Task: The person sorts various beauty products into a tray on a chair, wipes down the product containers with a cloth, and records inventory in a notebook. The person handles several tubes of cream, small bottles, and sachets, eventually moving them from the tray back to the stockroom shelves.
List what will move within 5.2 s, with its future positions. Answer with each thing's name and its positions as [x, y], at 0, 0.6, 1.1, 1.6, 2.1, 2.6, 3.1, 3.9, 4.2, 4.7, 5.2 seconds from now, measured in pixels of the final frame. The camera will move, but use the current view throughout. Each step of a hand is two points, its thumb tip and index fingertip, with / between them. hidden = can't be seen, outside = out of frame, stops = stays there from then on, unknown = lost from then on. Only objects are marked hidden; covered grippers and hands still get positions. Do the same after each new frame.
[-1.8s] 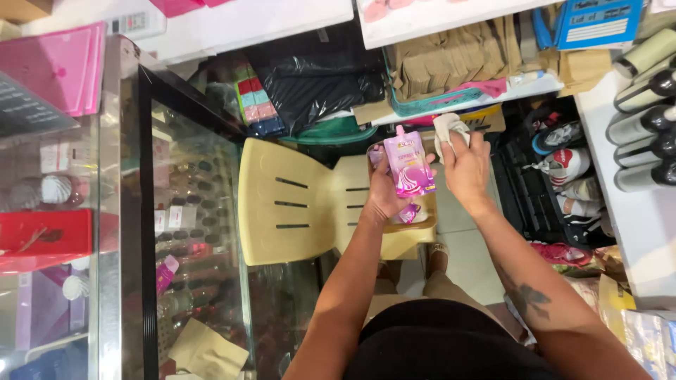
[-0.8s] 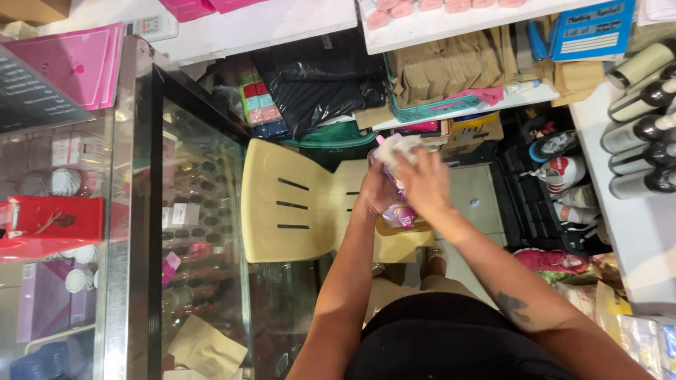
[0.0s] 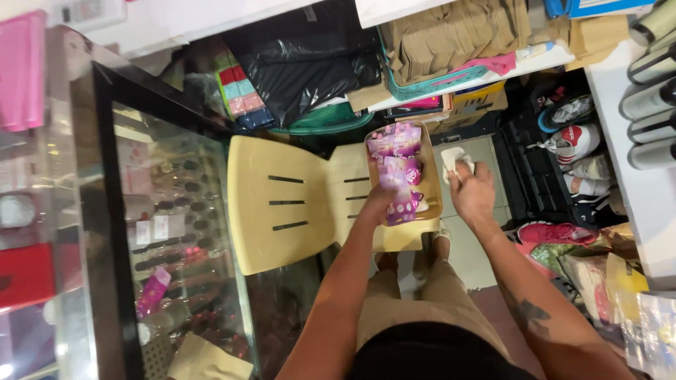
off-white wiping cloth: [455, 161] [405, 177] [406, 186] [400, 180] [409, 215] [467, 220] [403, 178] [464, 155] [416, 178] [428, 214] [431, 206]
pink-purple spouted pouch: [395, 176] [385, 159] [385, 159] hidden hidden hidden hidden hidden hidden hidden hidden
bunch of pink-purple spouted pouches: hidden [382, 186] [373, 187] [374, 182] [391, 175] [409, 180] [427, 159] [424, 180] [407, 167] [395, 190] hidden
bunch of pink-purple spouted pouches: hidden hidden hidden hidden hidden hidden hidden [412, 240] [412, 240] [406, 220] [382, 210]
left hand: [399, 189]/[398, 181] [392, 187]/[376, 193] [379, 191]/[357, 191] [384, 181]/[376, 177] [376, 175]/[403, 175] [392, 164]/[414, 156] [413, 170]/[428, 161] [418, 173]/[423, 166] [406, 176]/[415, 167] [401, 195]/[397, 185] [349, 185]/[382, 179]
right hand: [450, 176]/[455, 163] [408, 182]/[409, 167] [390, 175]/[394, 152] [393, 175]/[391, 165] [416, 199]/[409, 189] [479, 214]/[464, 200] [412, 204]/[410, 183] [470, 166]/[475, 150] [417, 207]/[414, 189] [418, 202]/[422, 188] [423, 195]/[428, 183]

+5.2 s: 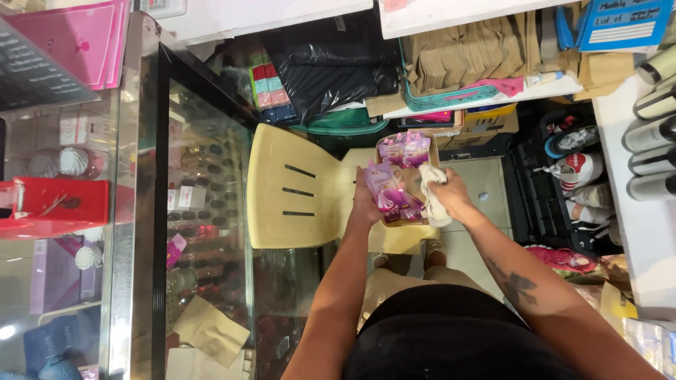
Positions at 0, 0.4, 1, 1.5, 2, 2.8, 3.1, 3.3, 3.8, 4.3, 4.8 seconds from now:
off-white wiping cloth: [434, 194] [385, 167] [403, 165] [439, 188] [417, 173] [415, 166] [415, 149] [396, 150] [383, 170] [396, 169] [441, 177]
bunch of pink-purple spouted pouches: [387, 189] [394, 182] [400, 186] [401, 192] [399, 194] [399, 194] [399, 194] hidden hidden hidden hidden
bunch of pink-purple spouted pouches: hidden hidden hidden [394, 167] [389, 168] [399, 156] [395, 156] [392, 168] [395, 162] [400, 158] [409, 188]
left hand: [358, 167]/[389, 165] [371, 153]/[406, 155] [378, 163]/[412, 162] [401, 196]/[398, 187] [394, 179]/[379, 168] [399, 160]/[393, 160] [389, 159]/[395, 157] [387, 158]/[404, 157] [382, 164]/[403, 165] [385, 162]/[404, 165] [401, 180]/[398, 176]
right hand: [427, 182]/[433, 172] [395, 187]/[388, 171] [414, 193]/[408, 174] [442, 192]/[444, 180] [419, 172]/[424, 161] [416, 165]/[419, 159] [419, 153]/[424, 143] [392, 171]/[386, 153] [389, 188]/[380, 174] [396, 192]/[390, 174] [443, 172]/[445, 164]

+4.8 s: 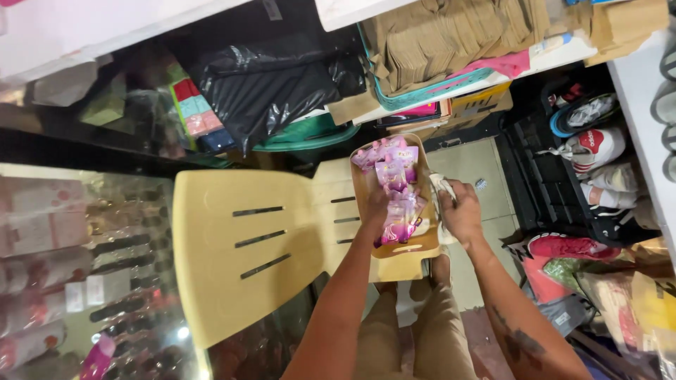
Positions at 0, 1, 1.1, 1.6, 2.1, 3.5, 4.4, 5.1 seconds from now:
off-white wiping cloth: [441, 198] [449, 183] [455, 171] [411, 167] [403, 211] [445, 165] [437, 221] [425, 217]
bunch of pink-purple spouted pouches: [399, 167] [392, 148] [401, 151] [398, 209] [414, 208] [411, 246] [402, 213] [398, 200]
left hand: [389, 196]/[385, 191] [394, 154]/[389, 144] [395, 153]/[389, 147] [381, 181]/[404, 174] [385, 193]/[424, 181] [379, 200]/[414, 195] [393, 201]/[388, 198] [397, 194]/[392, 191]
right hand: [442, 192]/[444, 181] [454, 176]/[454, 167] [460, 165]/[464, 155] [421, 207]/[405, 181] [410, 247]/[396, 227] [458, 194]/[447, 165] [437, 225]/[439, 206] [418, 217]/[431, 188]

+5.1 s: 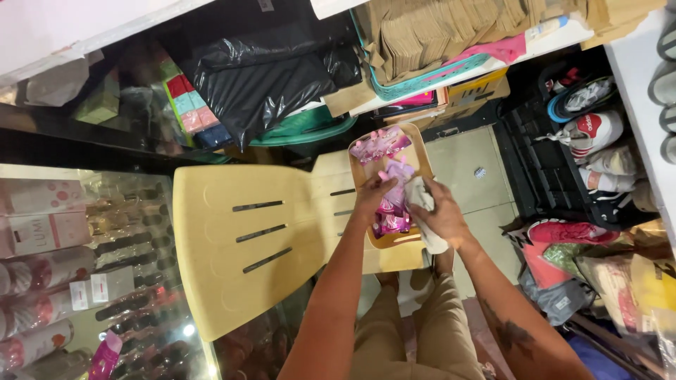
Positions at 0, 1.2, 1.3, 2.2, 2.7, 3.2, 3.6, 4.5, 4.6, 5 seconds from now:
off-white wiping cloth: [423, 205] [442, 209] [443, 208] [446, 201] [440, 203] [455, 202] [400, 178] [440, 190] stops
bunch of pink-purple spouted pouches: [395, 188] [404, 199] [404, 199] [404, 199] hidden hidden hidden hidden hidden hidden
bunch of pink-purple spouted pouches: hidden hidden hidden hidden [397, 196] [404, 188] [404, 167] [395, 173] [397, 169] [393, 158]
left hand: [394, 182]/[390, 178] [395, 155]/[386, 141] [389, 158]/[372, 140] [387, 166]/[388, 152] [397, 195]/[388, 182] [396, 194]/[394, 192] [394, 171]/[413, 170] [384, 184]/[376, 168] [381, 172]/[373, 157] [404, 195]/[400, 183]
right hand: [415, 205]/[429, 175] [440, 197]/[448, 186] [440, 196]/[448, 185] [445, 191]/[454, 179] [439, 193]/[446, 178] [456, 191]/[463, 178] [403, 194]/[399, 169] [442, 184]/[448, 177] [441, 184]/[447, 177] [441, 179]/[445, 172]

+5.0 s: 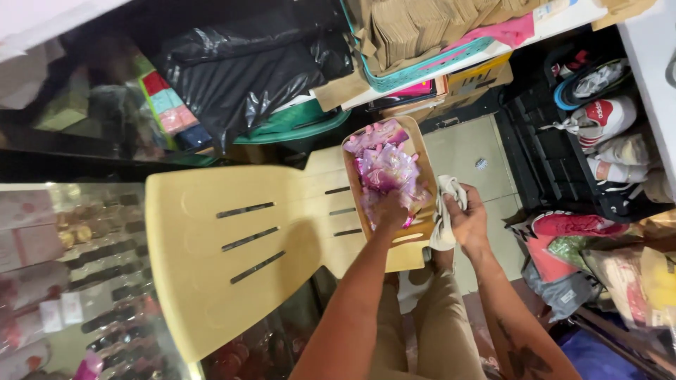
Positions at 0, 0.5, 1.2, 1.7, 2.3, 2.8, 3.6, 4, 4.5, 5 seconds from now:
off-white wiping cloth: [446, 209] [449, 210] [431, 190] [422, 209] [432, 227] [443, 212] [444, 184] [455, 168] [512, 196] [493, 195]
pink-purple spouted pouch: [404, 214] [412, 194] [391, 210] [379, 215] [388, 173] hidden hidden hidden hidden hidden
bunch of pink-purple spouted pouches: hidden hidden hidden hidden [396, 221] [391, 198] [384, 226] [411, 241] [427, 238] [403, 233]
left hand: [405, 209]/[399, 195] [416, 205]/[409, 203] [367, 201]/[400, 199] [365, 210]/[377, 204] [385, 183]/[389, 175] [390, 186]/[380, 183] [389, 203]/[403, 190] [412, 216]/[415, 201] [404, 209]/[422, 198] [407, 247]/[387, 213]
right hand: [447, 195]/[452, 187] [449, 198]/[452, 189] [439, 207]/[427, 185] [435, 221]/[423, 204] [432, 226]/[437, 206] [441, 212]/[445, 196] [459, 205]/[450, 178] [466, 183]/[454, 158] [515, 202]/[522, 176] [493, 201]/[499, 174]

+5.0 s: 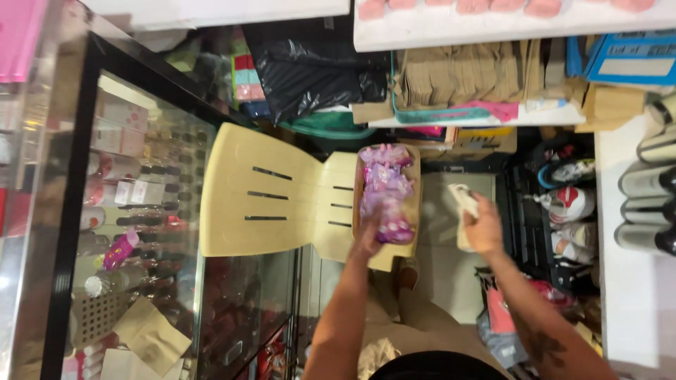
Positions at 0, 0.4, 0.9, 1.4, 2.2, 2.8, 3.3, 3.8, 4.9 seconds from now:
off-white wiping cloth: [464, 209] [447, 211] [432, 215] [432, 213] [429, 206] [415, 195] [400, 199] [410, 209] [412, 211]
bunch of pink-purple spouted pouches: [391, 214] [384, 196] [392, 179] [392, 179] hidden hidden hidden hidden hidden
bunch of purple spouted pouches: hidden [390, 226] [382, 213] [383, 212] [384, 203] [362, 204] [367, 200] [380, 208] [391, 186]
left hand: [391, 233]/[383, 202] [388, 217]/[382, 211] [395, 205]/[376, 206] [408, 215]/[399, 203] [382, 202]/[381, 198] [359, 192]/[375, 192] [367, 192]/[371, 187] [376, 219]/[369, 191] [389, 193]/[384, 187]
right hand: [463, 213]/[471, 195] [446, 209]/[454, 195] [431, 213]/[439, 200] [431, 211]/[438, 198] [427, 207]/[435, 195] [408, 199]/[414, 184] [405, 206]/[407, 188] [413, 220]/[417, 203] [412, 213]/[419, 199]

